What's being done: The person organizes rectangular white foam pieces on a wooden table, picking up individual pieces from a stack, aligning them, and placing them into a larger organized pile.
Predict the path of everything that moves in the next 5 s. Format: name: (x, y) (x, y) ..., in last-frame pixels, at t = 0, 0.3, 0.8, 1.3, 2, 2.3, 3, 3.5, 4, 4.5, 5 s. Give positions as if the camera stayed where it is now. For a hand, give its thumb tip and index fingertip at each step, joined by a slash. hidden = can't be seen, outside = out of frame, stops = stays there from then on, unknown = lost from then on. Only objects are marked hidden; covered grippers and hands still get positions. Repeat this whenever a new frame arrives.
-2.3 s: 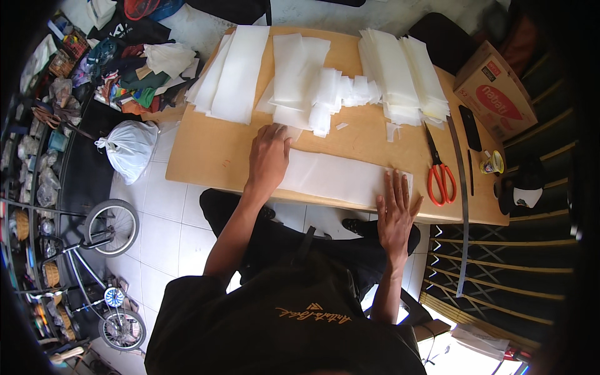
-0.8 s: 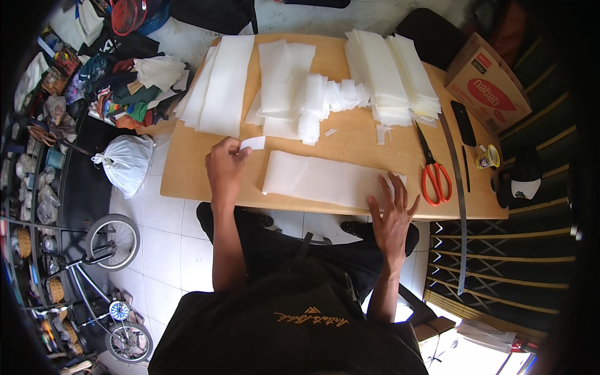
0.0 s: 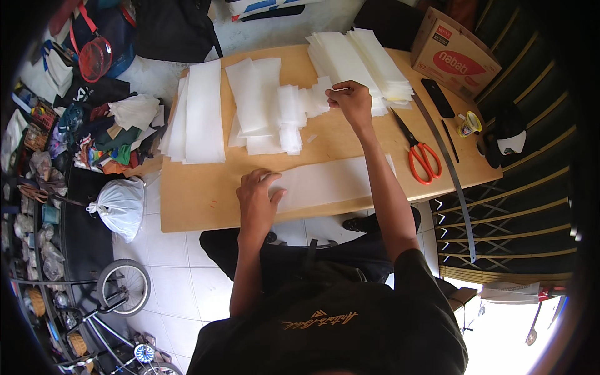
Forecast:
long white foam sheet: (249, 97) (249, 97) (252, 87) (235, 76) (328, 231) (326, 191) (325, 176) stops
left hand: (282, 192)/(278, 176) (272, 152)/(265, 144) (261, 99)/(240, 98) (244, 75)/(224, 49) (272, 246)/(261, 227) (269, 201)/(255, 192) (279, 192)/(261, 178) (280, 191)/(268, 173) (276, 190)/(263, 186) (272, 179)/(262, 174) (274, 179)/(265, 173)
right hand: (329, 94)/(333, 92) (330, 95)/(335, 93) (331, 160)/(334, 160) (323, 162)/(326, 155) (391, 208)/(390, 204) (387, 173)/(394, 168) (380, 151)/(387, 146) (384, 152)/(390, 147) (382, 156)/(390, 151) stops

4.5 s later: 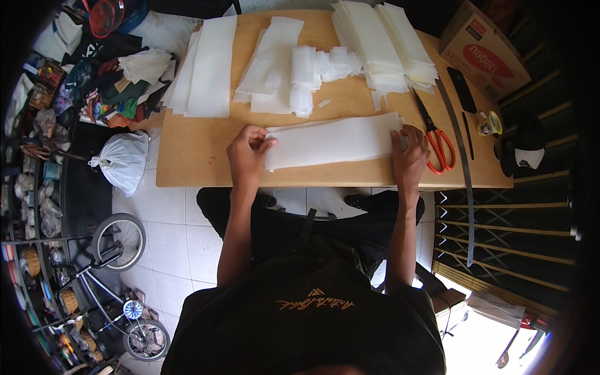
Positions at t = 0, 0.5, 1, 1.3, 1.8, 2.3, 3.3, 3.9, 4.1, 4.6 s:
long white foam sheet: (333, 142) (334, 144) (329, 160) (318, 157) (322, 158) (322, 158) (322, 158) (322, 158) (322, 158) hidden
long white foam sheet: (271, 57) (271, 57) (271, 57) (271, 57) (271, 57) (271, 57) (274, 56) (300, 73) (329, 124) (328, 158)
small white foam strip: hidden hidden hidden hidden (260, 40) (292, 66) (361, 61) hidden hidden hidden
left hand: (275, 141)/(265, 134) (277, 141)/(268, 134) (276, 144)/(270, 137) (267, 148)/(255, 140) (274, 59)/(262, 54) (291, 70)/(288, 67) (263, 66)/(251, 63) (276, 85)/(273, 79) (279, 156)/(278, 136) (265, 144)/(253, 131)
right hand: (396, 134)/(404, 131) (400, 135)/(407, 133) (320, 146)/(315, 123) (305, 167)/(301, 140) (301, 175)/(298, 146) (315, 154)/(321, 128) (369, 57)/(367, 58) (333, 69)/(325, 66) (357, 97)/(364, 85) (386, 158)/(394, 158)

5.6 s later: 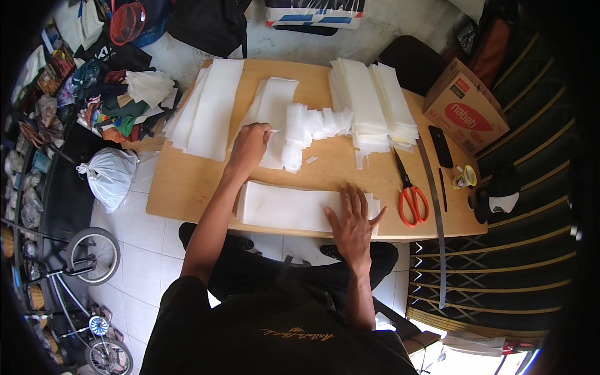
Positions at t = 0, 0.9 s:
small white foam strip: (273, 131) (329, 148)
right hand: (329, 210)/(345, 190) (332, 152)/(340, 148)

